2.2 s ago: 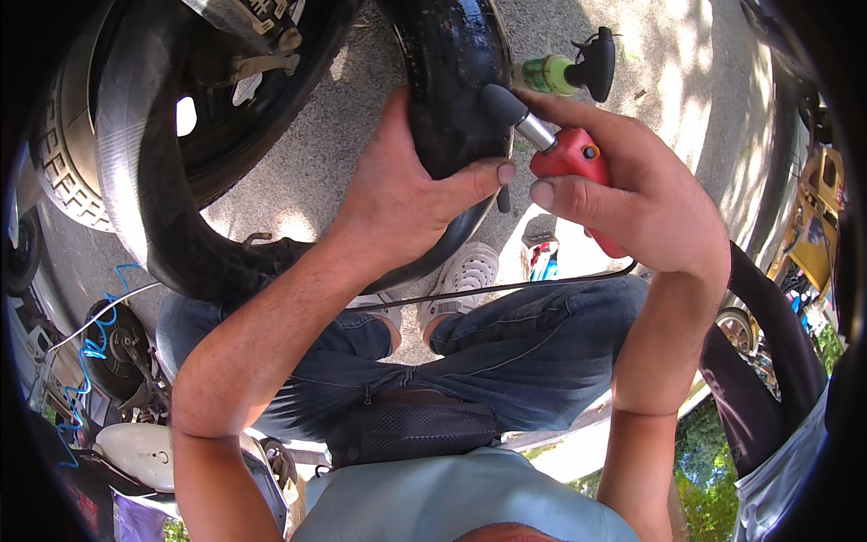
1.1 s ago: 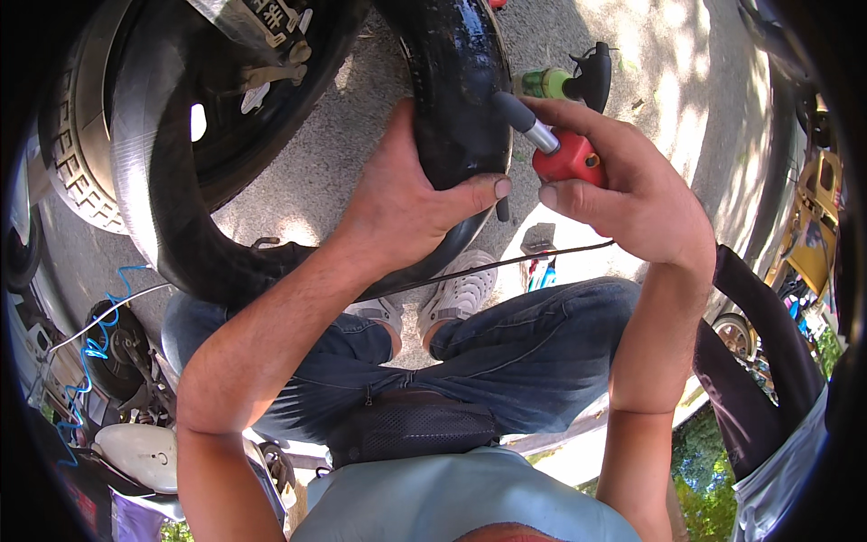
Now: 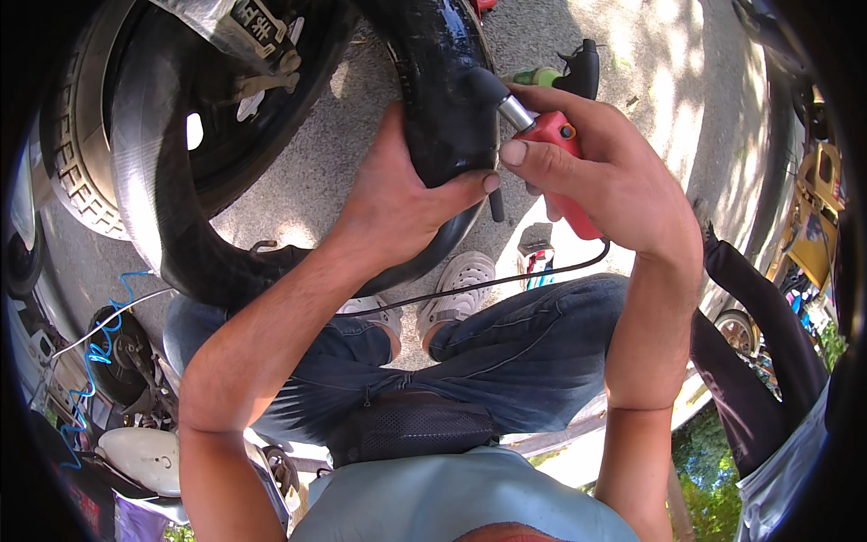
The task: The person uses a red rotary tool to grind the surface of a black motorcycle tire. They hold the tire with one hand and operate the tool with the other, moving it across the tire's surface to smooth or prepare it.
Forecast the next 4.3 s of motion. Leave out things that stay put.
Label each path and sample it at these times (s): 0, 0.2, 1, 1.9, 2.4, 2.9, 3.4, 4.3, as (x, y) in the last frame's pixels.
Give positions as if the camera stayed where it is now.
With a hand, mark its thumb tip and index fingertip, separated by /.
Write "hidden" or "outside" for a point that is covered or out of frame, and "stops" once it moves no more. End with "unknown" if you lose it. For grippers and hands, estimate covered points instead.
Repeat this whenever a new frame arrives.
red rotary grinding tool: (553, 138) (537, 148) (539, 137) (532, 149) (528, 144) (524, 145) (542, 136) (524, 122)
black motorcycle inner tube: (448, 111) (442, 115) (447, 110) (446, 111) (445, 111) (441, 111) (449, 110) (416, 131)
left hand: (491, 180)/(443, 108) (491, 176)/(438, 110) (492, 177)/(437, 110) (492, 174)/(435, 109) (493, 176)/(432, 108) (489, 176)/(430, 109) (482, 177)/(434, 109) (447, 218)/(403, 127)
right hand: (509, 164)/(508, 113) (494, 179)/(508, 105) (490, 161)/(501, 105) (493, 166)/(503, 124) (483, 169)/(496, 105) (480, 169)/(494, 109) (538, 161)/(516, 88) (499, 156)/(488, 96)

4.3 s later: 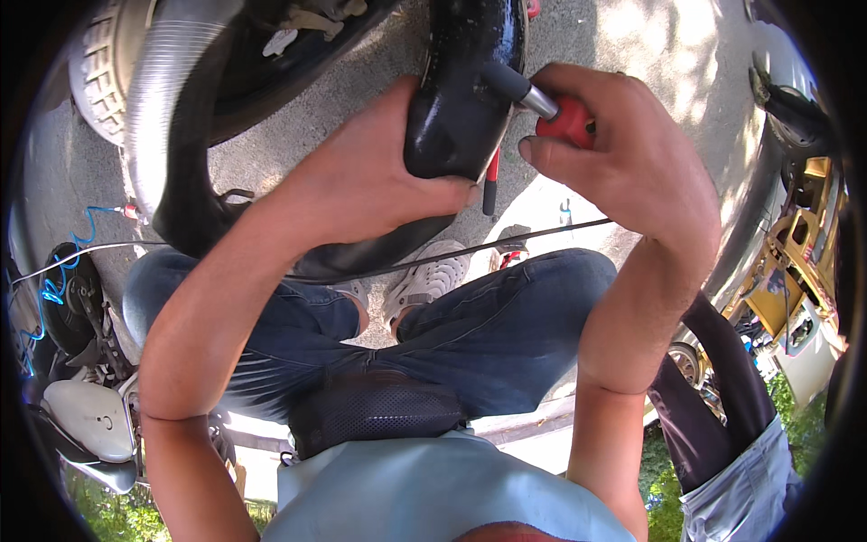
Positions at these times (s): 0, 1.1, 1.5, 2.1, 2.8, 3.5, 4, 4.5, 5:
red rotary grinding tool: (566, 122) (583, 105) (568, 120) (556, 120) (565, 123) (561, 124) (568, 113) (557, 120) (558, 114)
black motorcycle inner tube: (458, 106) (434, 79) (447, 93) (449, 92) (455, 90) stops
left hand: (474, 192)/(439, 100) (456, 154)/(390, 91) (464, 155)/(423, 100) (476, 155)/(426, 98) (479, 157)/(431, 100) (472, 153)/(422, 95) (473, 152)/(422, 90) stops
right hand: (538, 145)/(538, 92) (561, 131)/(552, 86) (531, 144)/(542, 99) (534, 148)/(537, 104) (535, 145)/(540, 103) (532, 160)/(525, 109) (530, 141)/(529, 125) (527, 150)/(531, 132) (526, 142)/(539, 138)

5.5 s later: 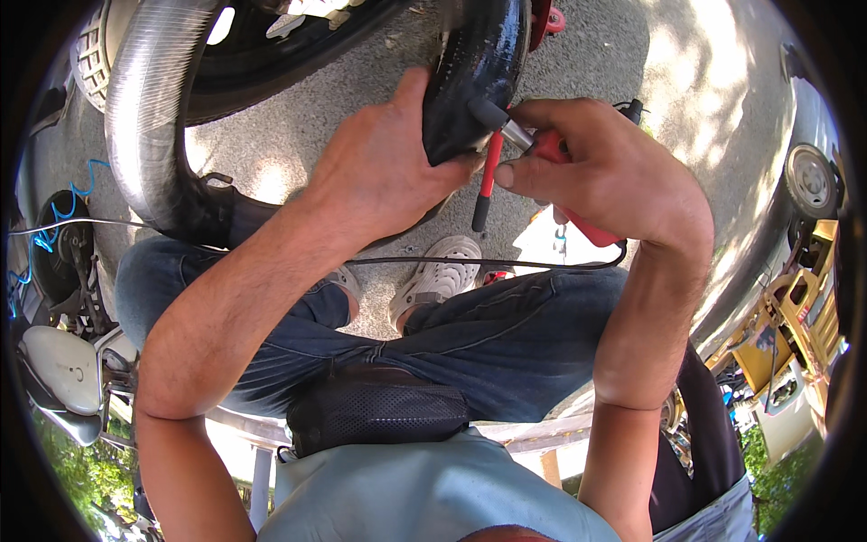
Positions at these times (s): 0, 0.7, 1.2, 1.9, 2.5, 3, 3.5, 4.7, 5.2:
red rotary grinding tool: (546, 148) (552, 137) (550, 139) (576, 176) (565, 166) (586, 149) (580, 153) (524, 176) (535, 175)
black motorcycle inner tube: (461, 95) (459, 93) (458, 96) (468, 101) (468, 100) (471, 100) (471, 102) (481, 81) (483, 83)
left hand: (468, 167)/(422, 89) (475, 162)/(423, 88) (469, 161)/(422, 89) (491, 176)/(448, 96) (491, 169)/(445, 89) (496, 170)/(445, 85) (493, 175)/(451, 92) (499, 157)/(487, 86) (503, 157)/(486, 86)
right hand: (507, 174)/(530, 159) (507, 168)/(522, 145) (506, 175)/(521, 149) (538, 204)/(544, 138) (526, 196)/(538, 149) (532, 184)/(539, 147) (525, 185)/(540, 152) (492, 168)/(552, 103) (501, 168)/(552, 101)

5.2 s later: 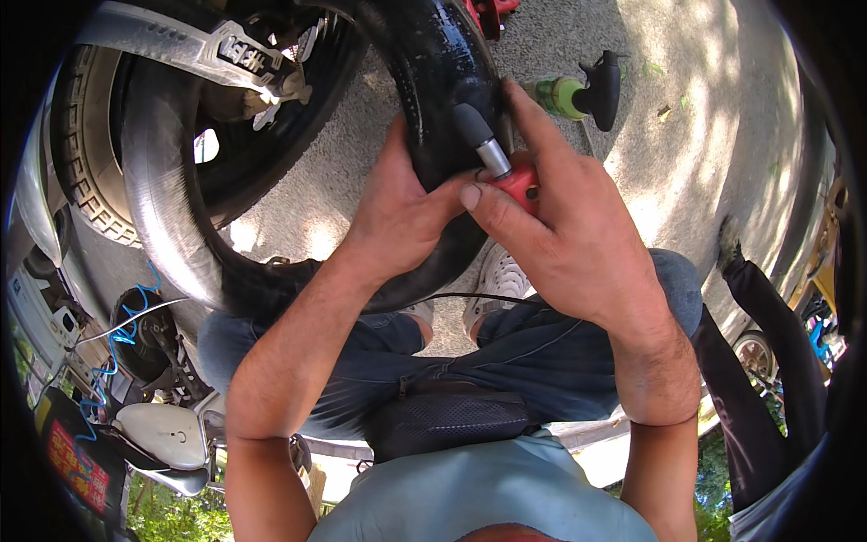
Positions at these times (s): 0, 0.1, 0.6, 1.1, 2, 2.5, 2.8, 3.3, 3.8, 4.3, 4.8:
red rotary grinding tool: (516, 186) (516, 186) (522, 186) (560, 155) (558, 112) (553, 113) (555, 118) (557, 114) stops
black motorcycle inner tube: (442, 110) (441, 110) (447, 115) (457, 115) (462, 115) (457, 128) (454, 126) (459, 141) (457, 134) (456, 133) (453, 120)
left hand: (484, 176)/(450, 107) (487, 175)/(449, 108) (492, 174)/(456, 111) (500, 178)/(461, 111) (407, 122)/(426, 82) (394, 114)/(429, 94) (394, 93)/(405, 74) (418, 149)/(441, 110) (423, 149)/(439, 109) (425, 147)/(439, 111) (420, 137)/(441, 95)
right hand: (474, 195)/(511, 99) (471, 195)/(511, 99) (483, 198)/(516, 100) (500, 155)/(521, 89) (473, 131)/(521, 32) (450, 115)/(504, 21) (483, 125)/(506, 15) (463, 115)/(510, 17) (469, 111)/(509, 12) (470, 120)/(510, 15) (455, 112)/(508, 14)

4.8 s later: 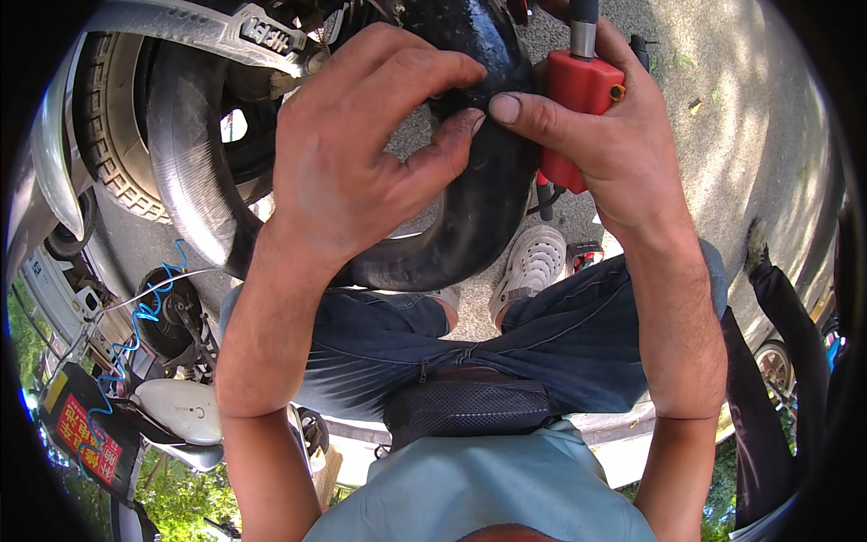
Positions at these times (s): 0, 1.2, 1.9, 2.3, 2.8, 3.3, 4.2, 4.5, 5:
red rotary grinding tool: (581, 87) (580, 88) (580, 91) (576, 90) (576, 90) (580, 185) (589, 163) (577, 170) (581, 160)
left hand: (447, 113)/(468, 70) (437, 121)/(452, 93) (430, 106)/(451, 78) (433, 105)/(458, 85) (444, 118)/(422, 90) (522, 172)/(473, 101) (533, 181)/(479, 104) (533, 182)/(472, 103) (526, 176)/(471, 101)
right hand: (482, 84)/outside (495, 87)/(531, 8) (495, 87)/(534, 12) (493, 92)/(527, 8) (494, 113)/(533, 27) (532, 196)/(564, 172) (531, 192)/(546, 175) (534, 212)/(542, 164) (532, 196)/(542, 164)

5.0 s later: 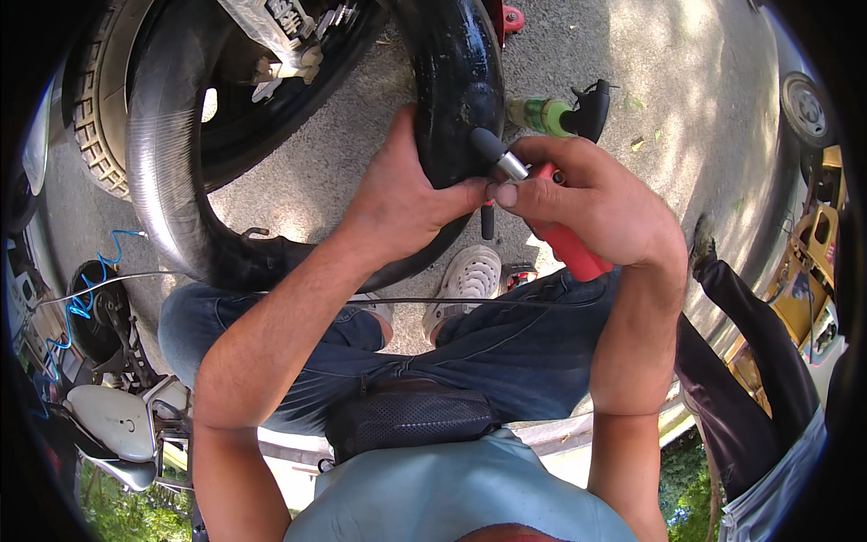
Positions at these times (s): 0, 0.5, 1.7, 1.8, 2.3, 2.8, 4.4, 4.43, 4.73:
red rotary grinding tool: (545, 179) (537, 179) (558, 178) (549, 174) (555, 170) (569, 164) (562, 177) (562, 177) (569, 169)
left hand: (490, 190)/(445, 117) (489, 186)/(440, 115) (504, 190)/(454, 111) (503, 192)/(452, 112) (505, 198)/(448, 112) (512, 199)/(463, 107) stops
right hand: (501, 205)/(506, 180) (496, 195)/(504, 187) (517, 185)/(516, 174) (510, 192)/(512, 177) (511, 191)/(513, 180) (527, 180)/(520, 160) (526, 212)/(510, 164) (526, 211)/(509, 163) (536, 179)/(515, 155)

